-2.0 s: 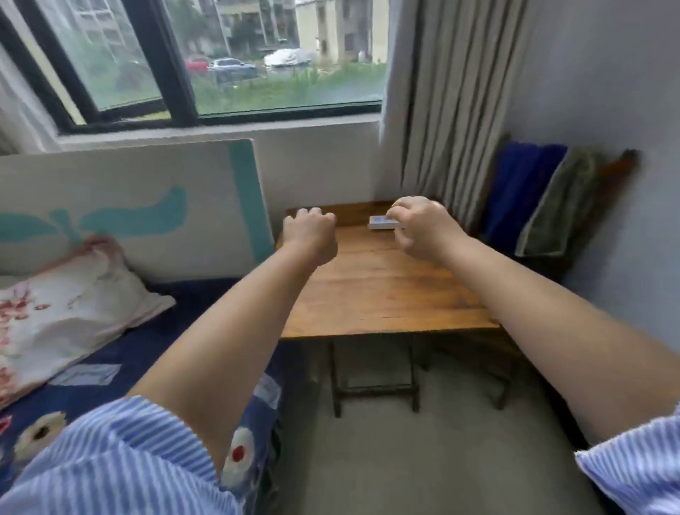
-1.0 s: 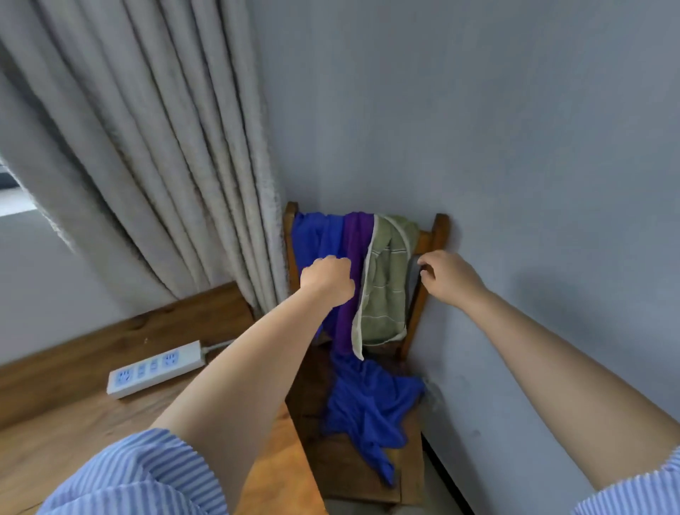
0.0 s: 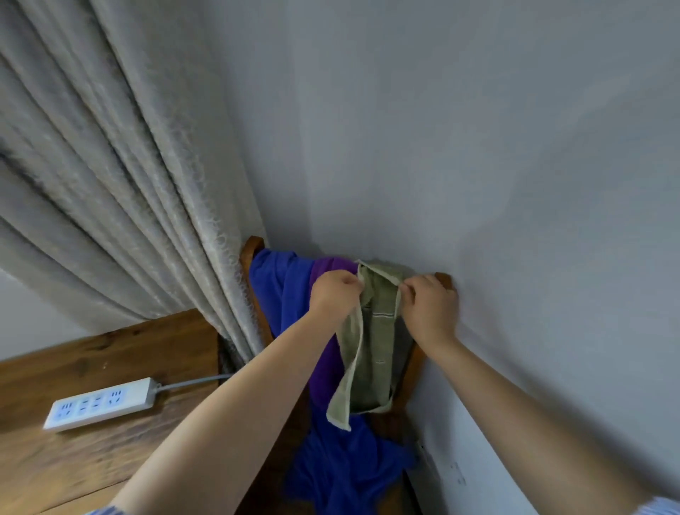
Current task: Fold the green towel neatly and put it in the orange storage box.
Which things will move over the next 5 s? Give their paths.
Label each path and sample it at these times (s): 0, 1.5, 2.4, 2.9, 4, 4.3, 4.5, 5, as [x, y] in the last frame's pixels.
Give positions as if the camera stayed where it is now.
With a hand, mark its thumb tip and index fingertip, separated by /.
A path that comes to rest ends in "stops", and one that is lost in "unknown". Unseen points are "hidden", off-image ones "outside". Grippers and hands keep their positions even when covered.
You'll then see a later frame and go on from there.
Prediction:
green striped towel: [372, 340] outside outside outside outside outside outside outside

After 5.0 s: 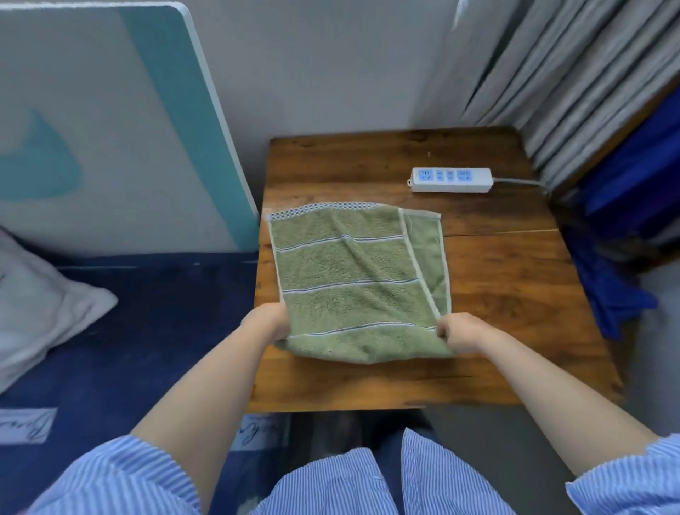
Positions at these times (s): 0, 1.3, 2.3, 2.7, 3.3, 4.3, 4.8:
green striped towel: [359, 285] [360, 309] [371, 311] [371, 310] [362, 309] [363, 102] [369, 218]
left hand: [273, 335]/[272, 342] [300, 235]/[300, 222] [324, 239]/[331, 238] [319, 235]/[316, 236] [276, 224]/[284, 224] [181, 1]/outside [246, 86]/[256, 88]
right hand: [455, 337]/[439, 335] [389, 226]/[384, 225] [445, 241]/[434, 247] [440, 240]/[433, 242] [441, 219]/[429, 216] [556, 53]/[531, 50] [528, 100]/[513, 98]

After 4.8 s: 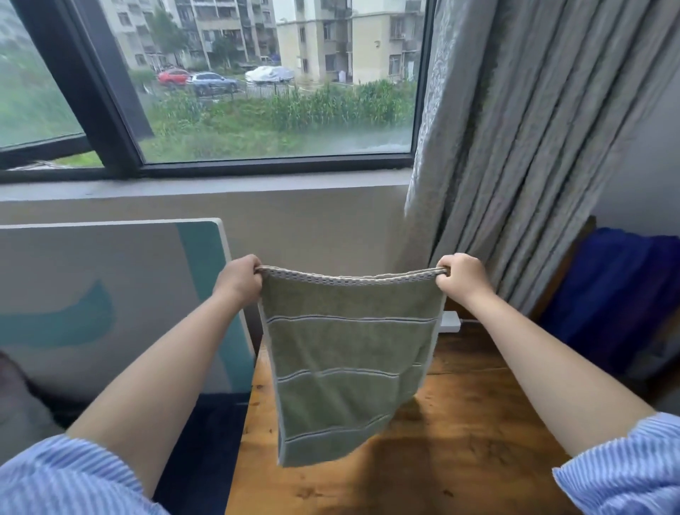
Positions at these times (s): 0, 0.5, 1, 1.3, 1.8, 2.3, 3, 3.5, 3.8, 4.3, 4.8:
green striped towel: [345, 361] [333, 273] [344, 401] [347, 433] [343, 440] [343, 440] [343, 440] [343, 440] [344, 440] [345, 453] [349, 486]
left hand: [250, 273]/[258, 272] [233, 270]/[231, 269] [257, 461]/[264, 457] outside [303, 500]/[299, 496] [313, 418]/[303, 396] [314, 377]/[306, 361] [298, 374]/[289, 362] [288, 367]/[290, 356] [270, 413]/[272, 413] [259, 513]/[265, 514]
right hand: [445, 276]/[437, 273] [427, 261]/[419, 258] [470, 504]/[450, 476] outside outside/[392, 509] [349, 415]/[351, 392] [354, 373]/[355, 356] [390, 360]/[395, 344] [389, 354]/[384, 346] [407, 387]/[404, 384] [438, 490]/[434, 489]

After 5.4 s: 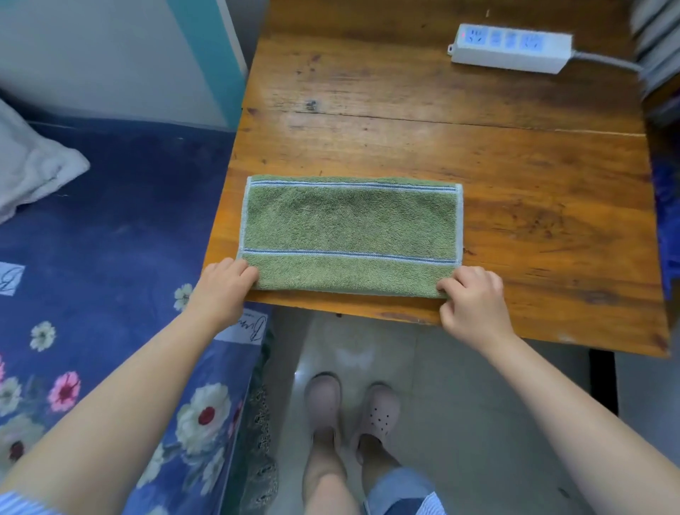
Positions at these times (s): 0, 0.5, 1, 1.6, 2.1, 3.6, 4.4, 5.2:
green striped towel: [353, 236] [355, 238] [355, 238] [352, 235] [368, 219] [305, 226] stops
left hand: [214, 309]/[239, 297] [316, 200]/[309, 173] [279, 196]/[251, 167] [352, 235]/[334, 200] [373, 223]/[352, 192] [276, 199]/[265, 218] [295, 213]/[283, 181] [289, 321]/[295, 280]
right hand: [454, 302]/[445, 301] [334, 211]/[333, 182] [440, 205]/[461, 182] [431, 260]/[462, 253] [461, 207]/[469, 208] [329, 276]/[316, 245] [297, 202]/[302, 177] [363, 315]/[347, 271]

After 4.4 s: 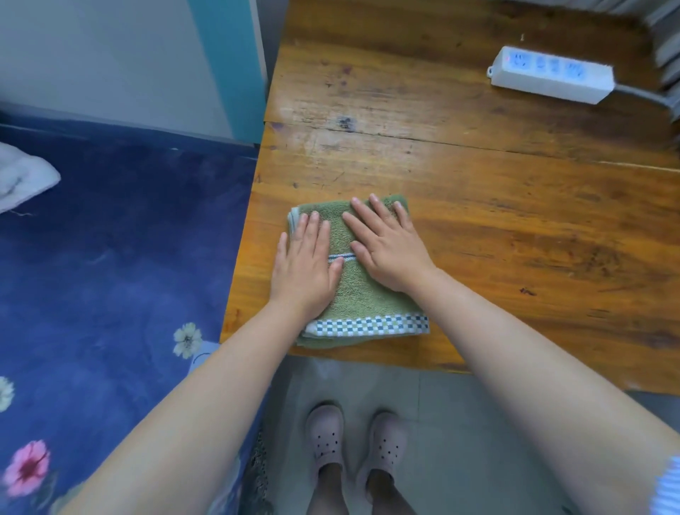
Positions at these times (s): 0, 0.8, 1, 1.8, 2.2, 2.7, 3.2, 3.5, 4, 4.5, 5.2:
green striped towel: [354, 273] [354, 273] [357, 269] outside outside hidden hidden hidden outside outside outside
left hand: [339, 249]/[322, 210] [332, 376]/[337, 325] [344, 352]/[335, 319] outside outside unknown
right hand: [346, 238]/[343, 206] [416, 365]/[399, 315] [413, 307]/[403, 308] [356, 488]/[321, 443] outside unknown

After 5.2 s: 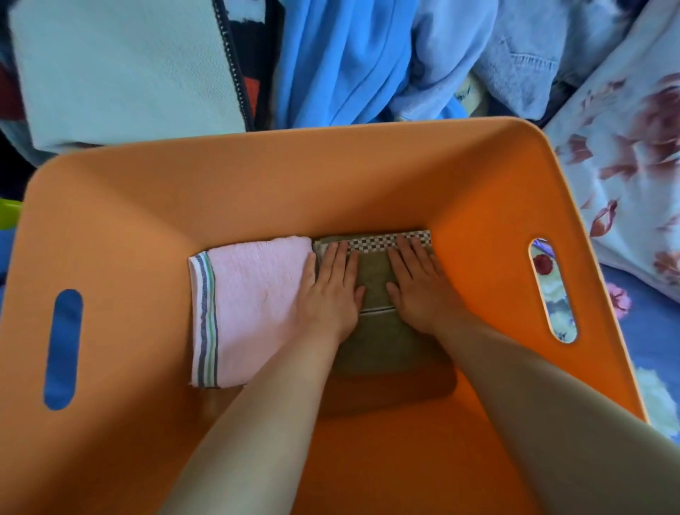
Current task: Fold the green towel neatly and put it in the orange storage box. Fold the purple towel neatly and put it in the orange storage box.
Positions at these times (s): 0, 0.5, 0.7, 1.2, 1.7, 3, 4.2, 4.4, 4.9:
left hand: [362, 278]/[351, 239] [311, 265]/[317, 227] [270, 324]/[273, 261] unknown
right hand: [385, 278]/[390, 239] [418, 274]/[404, 231] [510, 299]/[460, 206] unknown

